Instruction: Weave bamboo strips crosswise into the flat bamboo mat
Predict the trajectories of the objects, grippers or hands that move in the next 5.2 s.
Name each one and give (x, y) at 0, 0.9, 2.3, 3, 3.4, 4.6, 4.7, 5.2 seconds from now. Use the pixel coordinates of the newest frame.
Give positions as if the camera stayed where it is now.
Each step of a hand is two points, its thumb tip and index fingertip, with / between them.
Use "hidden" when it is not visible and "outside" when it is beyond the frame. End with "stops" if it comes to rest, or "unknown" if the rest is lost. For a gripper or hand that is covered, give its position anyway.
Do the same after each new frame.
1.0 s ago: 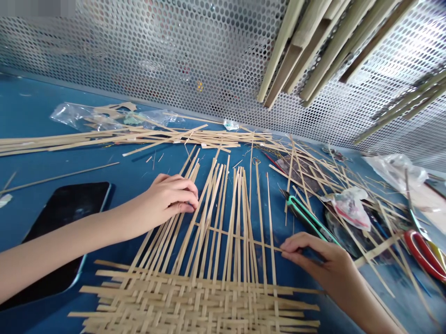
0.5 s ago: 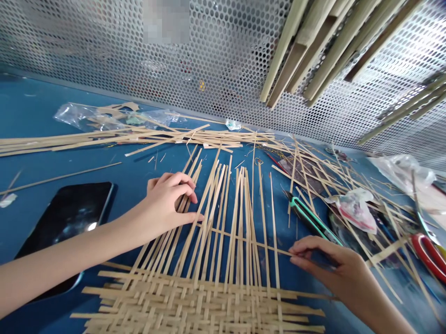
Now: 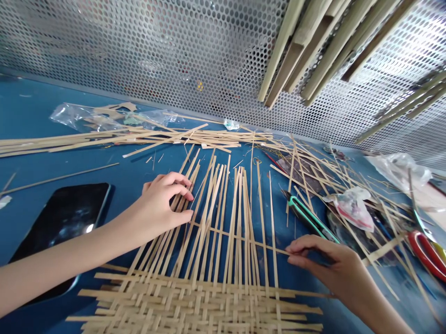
left hand: (191, 207)/(189, 206) (196, 207)/(189, 213) (199, 222)/(186, 217) (199, 222)/(184, 217) (198, 222)/(187, 218) (196, 213)/(190, 218) stops
right hand: (287, 255)/(289, 254) (290, 253)/(291, 254) (252, 309)/(234, 268) (193, 308)/(192, 259) (196, 306)/(192, 259) (197, 306)/(191, 257) (196, 312)/(191, 258) (198, 301)/(192, 258)

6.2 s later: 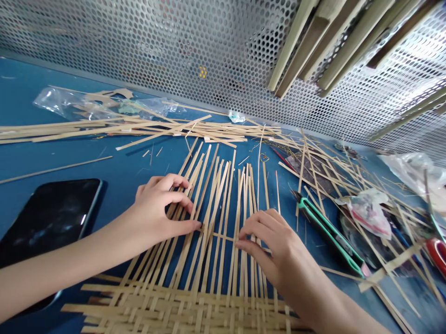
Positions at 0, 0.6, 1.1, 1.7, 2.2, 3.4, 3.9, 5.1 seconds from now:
thin flat bamboo strip: (272, 250) (273, 252) (272, 252) (271, 251) (268, 251) (264, 247) stops
left hand: (200, 219)/(187, 219) (202, 219)/(190, 218) (201, 218)/(190, 218) (195, 213)/(189, 218) (191, 209)/(187, 217) (180, 201)/(183, 204) (184, 215)/(176, 219) unknown
right hand: (241, 235)/(239, 246) (220, 234)/(227, 234) (223, 233)/(228, 238) (218, 232)/(225, 238) (215, 226)/(222, 234) (219, 221)/(218, 232) (219, 222)/(217, 230) (217, 226)/(216, 232)

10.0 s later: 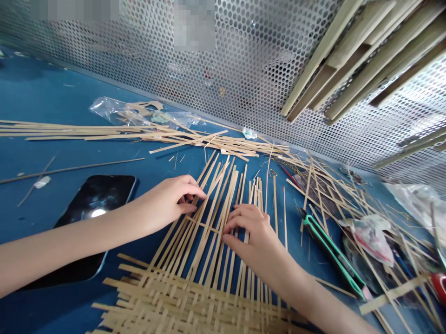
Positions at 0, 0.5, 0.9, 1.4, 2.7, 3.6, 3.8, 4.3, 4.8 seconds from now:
thin flat bamboo strip: (263, 254) (264, 256) (264, 256) (264, 255) (264, 254) (263, 255) (262, 255) (254, 248) (254, 248)
left hand: (195, 205)/(206, 202) (194, 208)/(202, 196) (197, 211)/(199, 190) (197, 207)/(202, 189) (185, 214)/(202, 207) (185, 216)/(193, 212) (185, 212)/(192, 209) (183, 212)/(187, 206) (183, 215)/(181, 209)
right hand: (227, 235)/(224, 239) (226, 235)/(224, 240) (226, 235)/(225, 241) (228, 234)/(225, 241) (228, 233)/(226, 239) (225, 232)/(225, 234) (229, 233)/(226, 222) (241, 214)/(239, 196) (305, 267)/(315, 261)

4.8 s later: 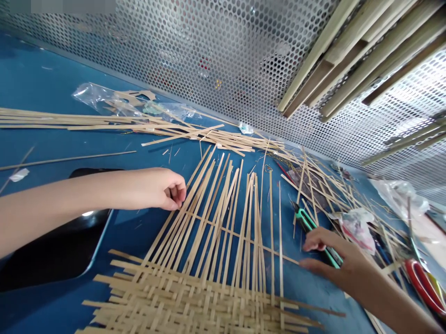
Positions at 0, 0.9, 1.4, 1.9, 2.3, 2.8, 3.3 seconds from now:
thin flat bamboo strip: (249, 241) (245, 236) (244, 235) stops
left hand: (178, 210)/(176, 204) (175, 210)/(171, 207) stops
right hand: (297, 257)/(306, 252) (299, 260)/(297, 261) (298, 258)/(298, 260) stops

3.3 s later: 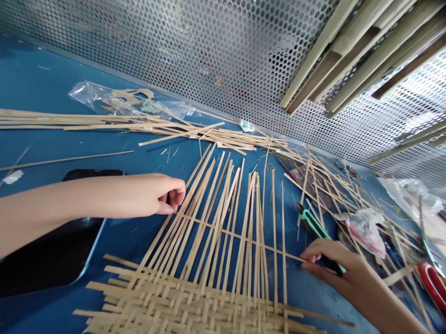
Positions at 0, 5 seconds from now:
right hand: (301, 262)/(302, 261) (298, 285)/(267, 260)

